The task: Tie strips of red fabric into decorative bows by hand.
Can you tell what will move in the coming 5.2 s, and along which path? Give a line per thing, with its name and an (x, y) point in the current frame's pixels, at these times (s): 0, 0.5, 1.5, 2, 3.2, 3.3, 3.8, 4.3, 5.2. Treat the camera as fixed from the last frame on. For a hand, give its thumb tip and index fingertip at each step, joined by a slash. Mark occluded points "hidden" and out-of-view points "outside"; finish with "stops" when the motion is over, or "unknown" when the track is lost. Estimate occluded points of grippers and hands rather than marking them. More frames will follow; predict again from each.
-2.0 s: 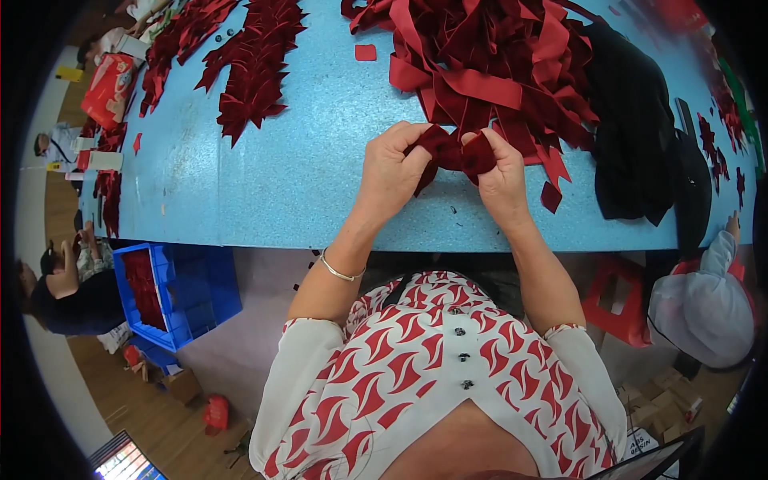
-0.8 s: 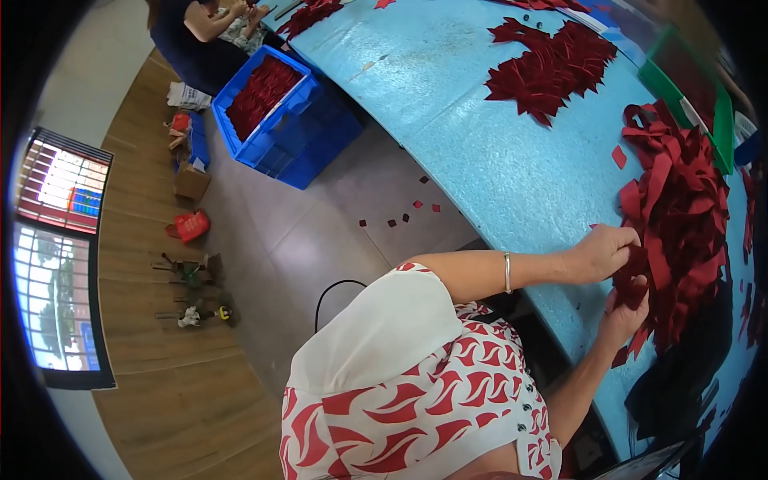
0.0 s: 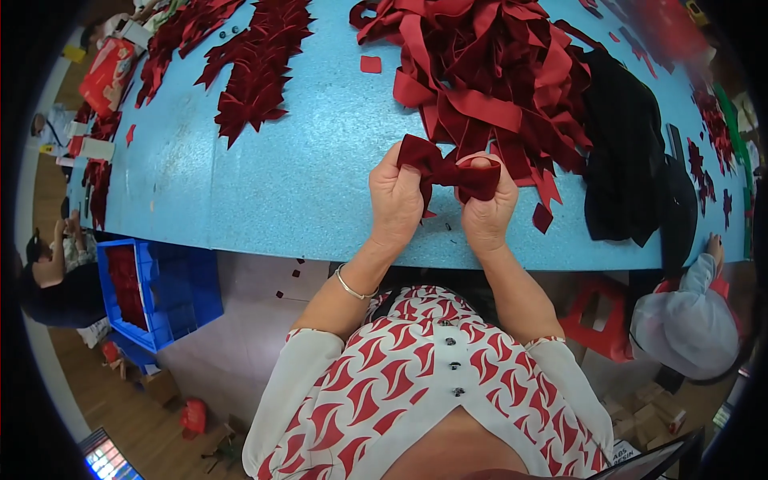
dark red velvet ribbon bow: (446, 172) (456, 154) (469, 153) (479, 173) (477, 177) (480, 178) (481, 167) (469, 166) (461, 108)
left hand: (419, 152)/(433, 154) (424, 125)/(437, 131) (430, 112)/(444, 115) (464, 128)/(471, 139) (461, 134)/(469, 142) (456, 132)/(467, 138) (449, 147)/(447, 140) (444, 127)/(455, 103) (454, 111)/(453, 103)
right hand: (475, 161)/(461, 166) (495, 147)/(479, 149) (504, 141)/(494, 143) (502, 134)/(490, 147) (496, 168)/(490, 171) (500, 168)/(493, 174) (506, 156)/(499, 161) (490, 153)/(485, 156) (458, 94)/(459, 91)

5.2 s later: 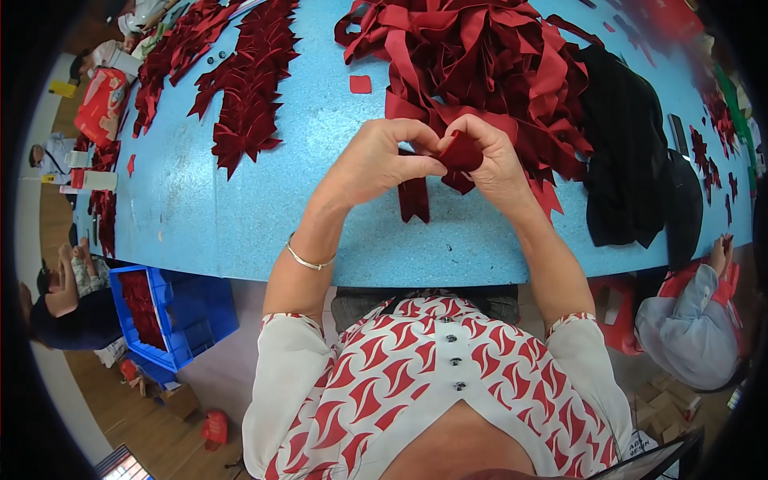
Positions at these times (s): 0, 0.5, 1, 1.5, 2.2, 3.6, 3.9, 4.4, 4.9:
dark red velvet ribbon bow: (446, 160) (464, 144) (456, 129) (473, 152) (468, 128) (500, 130) (496, 133) (474, 139) (479, 132)
left hand: (439, 165)/(439, 154) (457, 149)/(457, 146) (447, 126)/(451, 125) (464, 152)/(460, 149) (449, 108)/(455, 104) (491, 133)/(496, 122) (492, 145)/(497, 133) (478, 151)/(479, 148) (475, 129)/(479, 130)
right hand: (443, 146)/(444, 140) (476, 121)/(481, 118) (480, 123)/(482, 117) (485, 133)/(481, 123) (497, 143)/(500, 135) (519, 124)/(512, 108) (511, 121)/(505, 108) (489, 118)/(480, 122) (493, 115)/(485, 113)

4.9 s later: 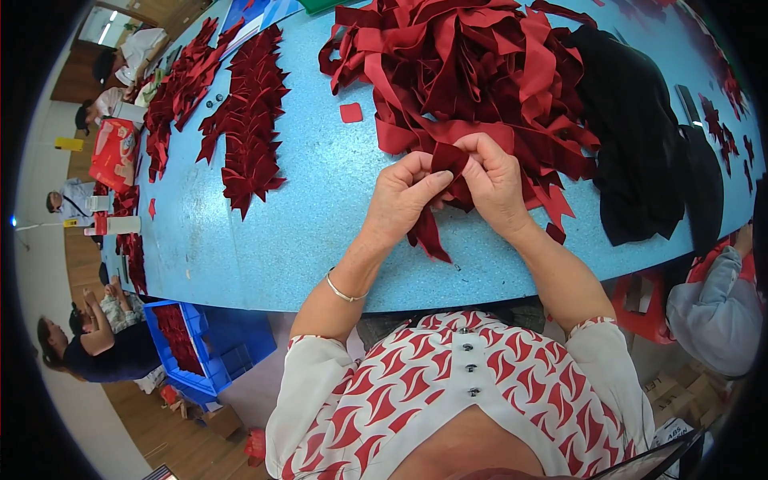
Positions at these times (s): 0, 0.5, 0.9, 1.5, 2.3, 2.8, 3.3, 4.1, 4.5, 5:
dark red velvet ribbon bow: (450, 174) (416, 253) (415, 172) (426, 187) (388, 195) (408, 184) (407, 176) (412, 185) stops
left hand: (444, 172)/(450, 171) (416, 272)/(415, 267) (408, 168)/(410, 167) (419, 194)/(419, 190) (382, 183)/(383, 183) (395, 183)/(396, 183) (387, 164)/(387, 162) (401, 183)/(397, 180) (397, 187)/(395, 181) (405, 185)/(405, 183)
right hand: (462, 154)/(455, 152) (415, 228)/(411, 227) (454, 152)/(438, 153) (434, 169)/(430, 159) (401, 226)/(402, 215) (431, 169)/(428, 166) (431, 165)/(429, 165) (441, 156)/(434, 152) (423, 180)/(418, 174) (419, 186)/(418, 187)

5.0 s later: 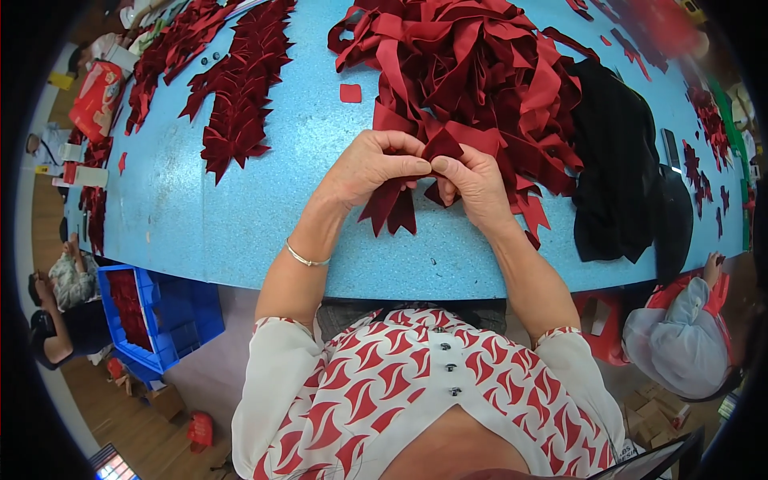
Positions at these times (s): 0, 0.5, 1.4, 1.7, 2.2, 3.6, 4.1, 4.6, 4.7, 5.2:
dark red velvet ribbon bow: (432, 162) (436, 166) (431, 161) (430, 148) (434, 152) (431, 158) (434, 160) (468, 172) (466, 175) (441, 149)
left hand: (426, 159)/(424, 157) (429, 161)/(426, 150) (418, 166)/(422, 151) (417, 159)/(416, 147) (425, 159)/(423, 149) (407, 143)/(414, 142) (431, 169)/(431, 124) (459, 189)/(459, 151) (459, 193)/(460, 169) (442, 150)/(440, 143)
right hand: (438, 162)/(435, 163) (444, 156)/(444, 156) (451, 151)/(454, 152) (465, 136)/(468, 132) (449, 159)/(456, 157) (443, 167)/(451, 156) (450, 160)/(451, 145) (474, 148)/(473, 131) (478, 144)/(479, 124) (507, 129)/(513, 111)

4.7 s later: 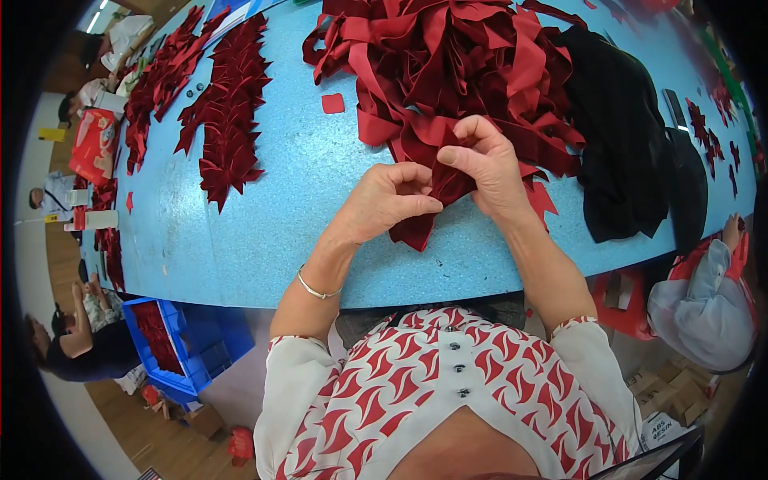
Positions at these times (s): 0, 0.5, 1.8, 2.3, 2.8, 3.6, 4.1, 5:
dark red velvet ribbon bow: (442, 182) (412, 159) (403, 169) (411, 174) (418, 162) (431, 171) (438, 171) (430, 159)
left hand: (437, 201)/(437, 175) (413, 161)/(410, 153) (384, 174)/(387, 161) (398, 175)/(401, 165) (410, 162)/(412, 152) (423, 172)/(417, 161) (436, 174)/(431, 161) (424, 159)/(422, 149)
right hand: (448, 149)/(448, 126) (475, 129)/(480, 108) (442, 157)/(439, 143) (426, 167)/(427, 168) (431, 160)/(435, 161) (444, 145)/(438, 142) (446, 152)/(440, 149) (440, 156)/(441, 157)

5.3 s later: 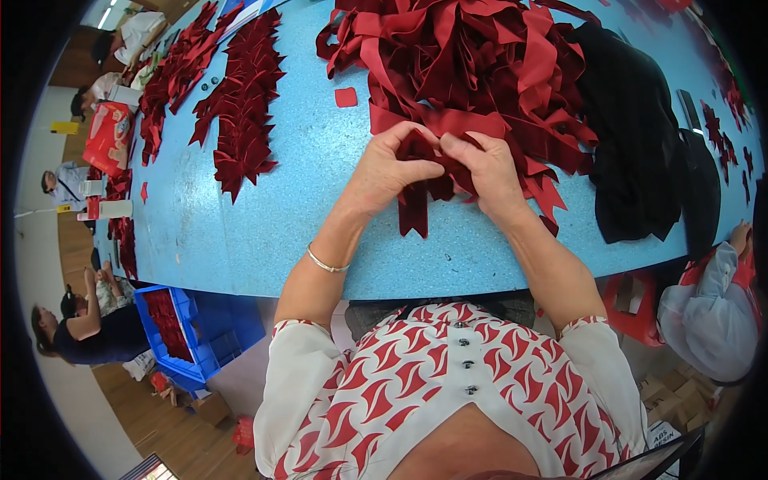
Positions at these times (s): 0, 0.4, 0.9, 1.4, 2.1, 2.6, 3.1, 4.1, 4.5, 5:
dark red velvet ribbon bow: (439, 162) (434, 156) (418, 159) (423, 161) (425, 156) (415, 150) (320, 236) (314, 251) (311, 237) (298, 239)
left hand: (439, 166)/(435, 146) (427, 153)/(421, 140) (384, 139)/(389, 138) (404, 150)/(411, 142) (398, 148)/(401, 142) (392, 156)/(392, 143) (294, 250)/(289, 228) (312, 275)/(310, 261) (321, 271)/(316, 250) (315, 273)/(303, 248)
right hand: (443, 144)/(440, 149) (443, 155)/(441, 155) (435, 164)/(436, 158) (435, 170)/(436, 162) (442, 161)/(441, 157) (452, 138)/(438, 137) (355, 247)/(359, 243) (331, 237)/(333, 225) (324, 208)/(321, 198) (328, 256)/(306, 245)

